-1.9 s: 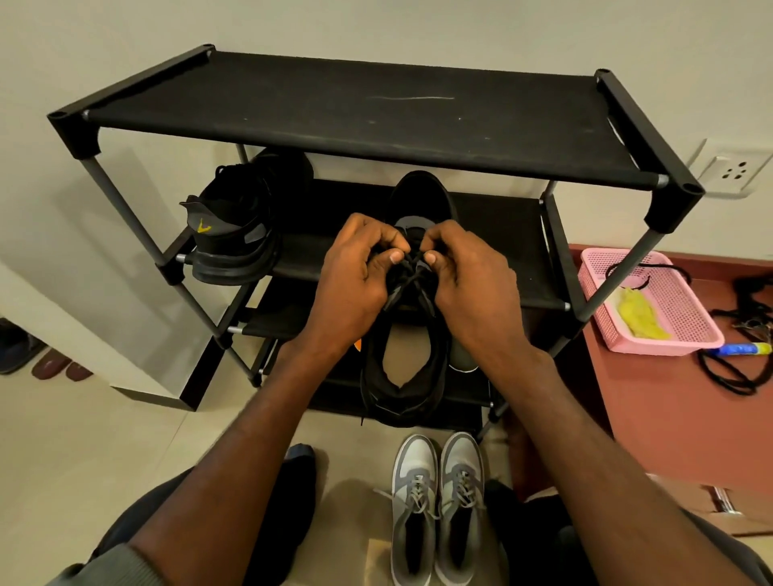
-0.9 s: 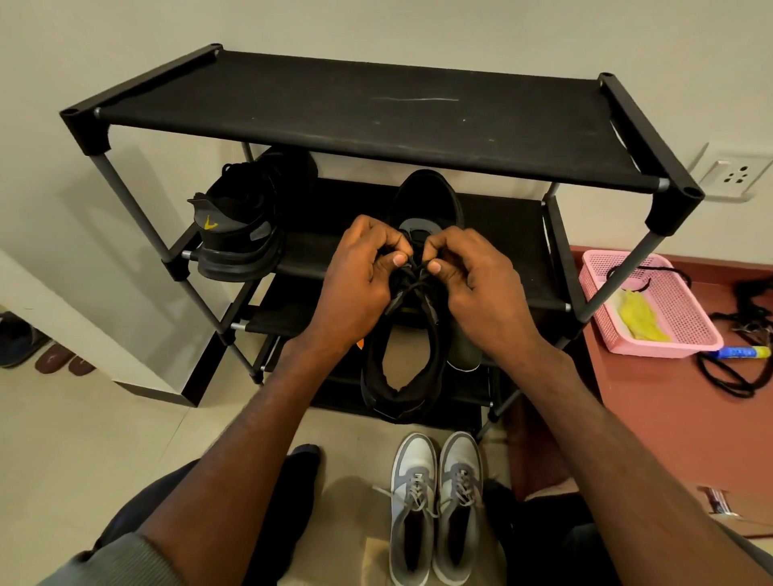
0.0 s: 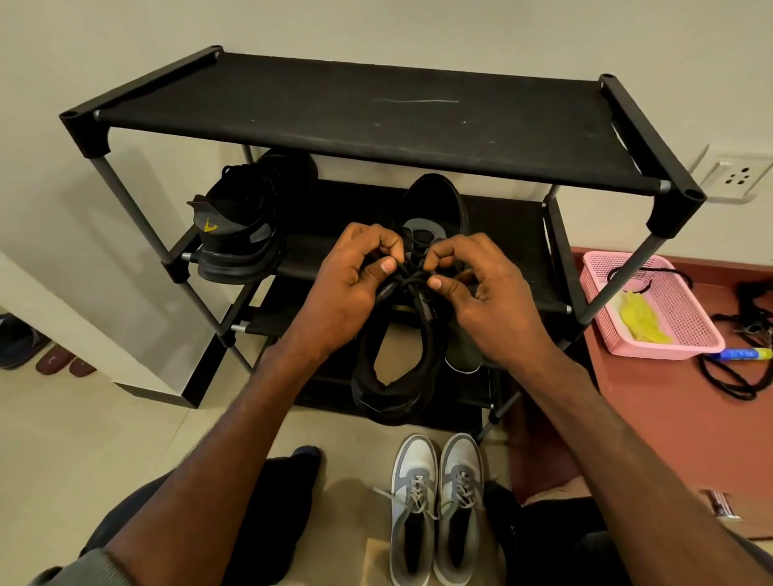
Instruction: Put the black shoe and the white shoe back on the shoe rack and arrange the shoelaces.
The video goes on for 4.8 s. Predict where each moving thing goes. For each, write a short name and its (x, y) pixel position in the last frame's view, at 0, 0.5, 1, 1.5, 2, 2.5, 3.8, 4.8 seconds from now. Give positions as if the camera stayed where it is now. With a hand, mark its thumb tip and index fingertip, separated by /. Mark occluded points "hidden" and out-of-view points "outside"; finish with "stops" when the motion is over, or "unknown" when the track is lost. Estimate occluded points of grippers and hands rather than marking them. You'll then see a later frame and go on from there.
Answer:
left hand: (388, 266)/(402, 260) (394, 268)/(404, 255) (385, 260)/(397, 262) (385, 254)/(395, 248) (383, 251)/(391, 252) (388, 255)/(402, 254) (376, 244)/(391, 248) (405, 283)/(390, 276)
right hand: (433, 283)/(426, 266) (436, 272)/(427, 263) (435, 273)/(428, 261) (431, 292)/(433, 273) (457, 266)/(447, 261) (432, 282)/(432, 262) (411, 289)/(448, 250) (426, 277)/(444, 257)

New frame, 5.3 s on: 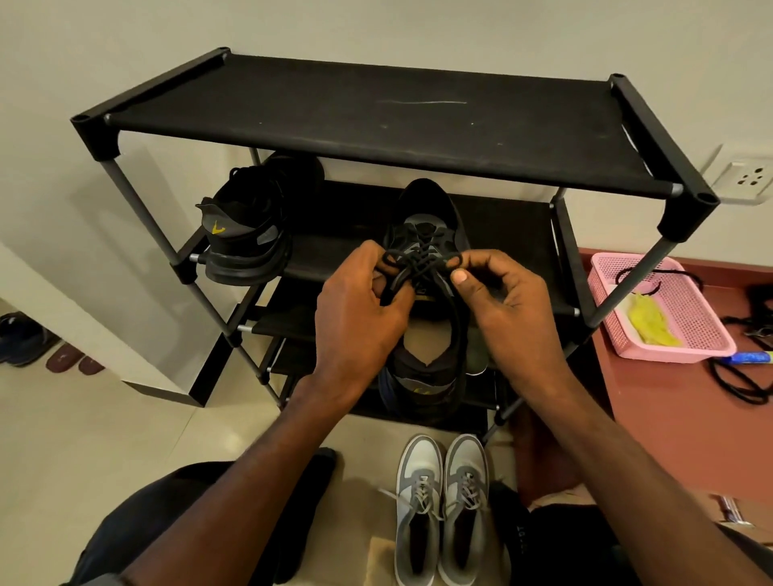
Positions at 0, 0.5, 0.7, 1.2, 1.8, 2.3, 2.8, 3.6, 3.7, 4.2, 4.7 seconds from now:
left hand: (412, 279)/(401, 274) (401, 256)/(408, 258) (394, 253)/(401, 260) (412, 269)/(403, 271) (410, 268)/(401, 275) (399, 264)/(398, 274) (375, 250)/(386, 265) (371, 253)/(379, 265) (370, 252)/(378, 265) (344, 223)/(341, 224) (344, 241)/(330, 248)
right hand: (454, 276)/(451, 260) (437, 288)/(464, 250) (434, 289)/(458, 261) (461, 278)/(455, 276) (464, 274)/(459, 271) (442, 285)/(458, 260) (448, 270)/(457, 260) (479, 264)/(470, 265) (477, 263)/(469, 264) (527, 257)/(519, 243) (551, 266)/(550, 275)

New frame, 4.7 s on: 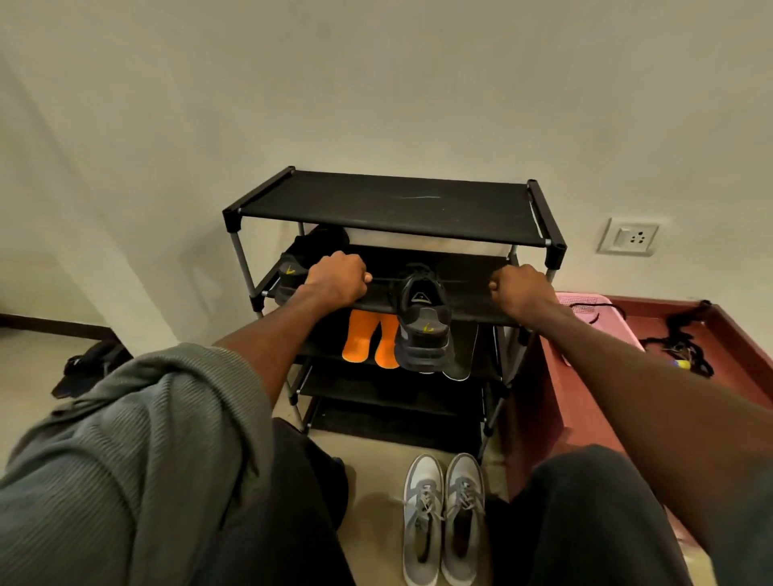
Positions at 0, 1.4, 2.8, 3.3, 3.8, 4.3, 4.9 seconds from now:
left hand: (369, 274)/(360, 280) (430, 272)/(438, 286) (437, 264)/(444, 273) (429, 271)/(436, 278) (426, 272)/(434, 276) (423, 281)/(428, 287) (405, 276)/(422, 277)
right hand: (493, 288)/(494, 295) (430, 226)/(429, 236) (434, 234)/(427, 237) (456, 279)/(442, 271) (417, 326)/(469, 275) (417, 318)/(438, 281) (407, 317)/(429, 300)

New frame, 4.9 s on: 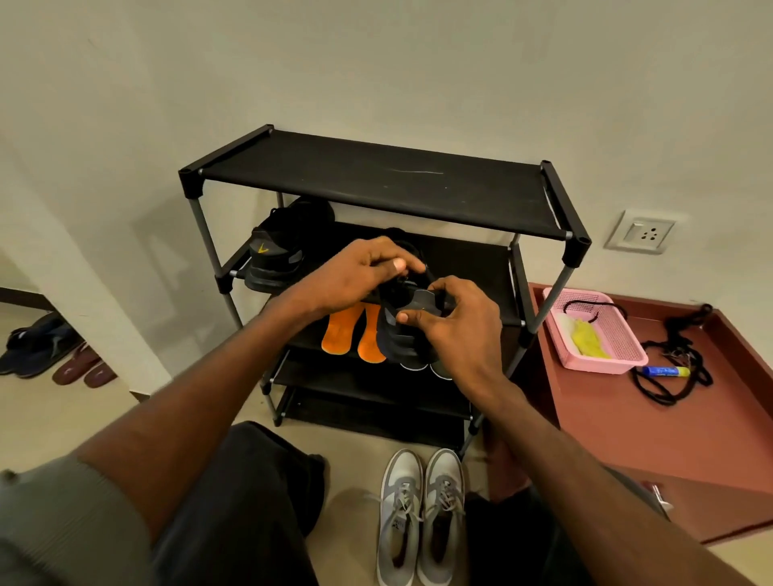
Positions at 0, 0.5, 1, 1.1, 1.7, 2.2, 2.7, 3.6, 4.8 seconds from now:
black sneaker: (405, 304) (348, 246) (331, 249) (334, 250) (345, 255) stops
white and grey sneaker: (400, 517) (400, 517) (400, 517) (400, 517) (400, 517) (401, 500) (388, 509) (423, 392) (424, 308)
left hand: (399, 265)/(418, 267) (285, 272)/(254, 236) (273, 274)/(243, 239) (272, 274)/(247, 240) (401, 465)/(398, 451) (403, 520)/(387, 501) (389, 500)/(380, 487) (413, 395)/(400, 380) (408, 303)/(392, 292)
right hand: (399, 314)/(425, 295) (325, 256)/(352, 236) (305, 261)/(335, 236) (312, 263)/(344, 231) (442, 448)/(433, 440) (409, 529)/(407, 515) (407, 514)/(408, 502) (437, 405)/(451, 391) (438, 302)/(451, 298)

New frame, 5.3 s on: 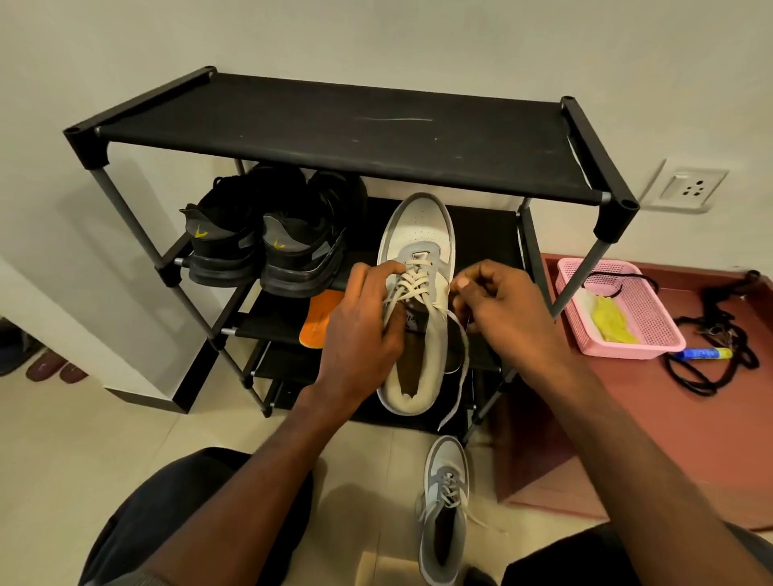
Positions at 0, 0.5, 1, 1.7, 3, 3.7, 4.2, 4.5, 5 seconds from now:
left hand: (403, 301)/(400, 264) (404, 297)/(406, 257) (406, 295)/(400, 269) (394, 271)/(404, 270) (407, 287)/(400, 268) (408, 285)/(407, 267) (411, 287)/(409, 267) (390, 272)/(405, 269) (382, 252)/(396, 254)
right hand: (462, 281)/(450, 285) (429, 273)/(422, 256) (416, 309)/(437, 266) (409, 317)/(435, 267) (447, 272)/(447, 258) (446, 276)/(444, 249) (446, 275)/(438, 265) (422, 308)/(442, 257) (426, 291)/(445, 254)

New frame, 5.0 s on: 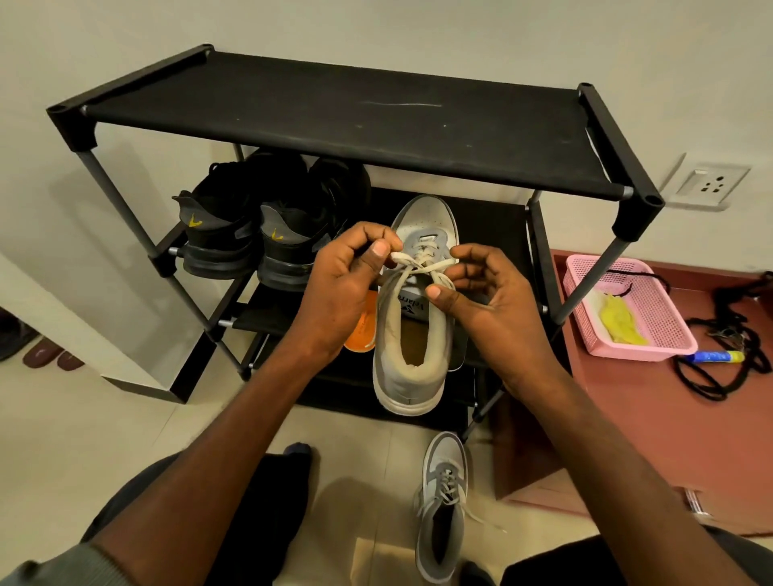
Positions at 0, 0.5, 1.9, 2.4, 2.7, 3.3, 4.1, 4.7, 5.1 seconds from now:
white and grey sneaker: (417, 304) (417, 304) (419, 305) (418, 305) (421, 306) (416, 312) (429, 313) (431, 322) (433, 313)
left hand: (385, 246)/(400, 249) (409, 289)/(402, 263) (366, 251)/(384, 266) (355, 210)/(356, 241) (356, 221)/(355, 235) (370, 182)/(385, 185) (420, 227)/(440, 214) (444, 215)/(461, 240) (446, 217)/(455, 238)
right hand: (431, 289)/(453, 250) (440, 279)/(452, 263) (432, 285)/(447, 281) (475, 268)/(462, 258) (535, 250)/(531, 251) (508, 220)/(476, 230) (471, 161)/(452, 165) outside (482, 142)/(455, 155)

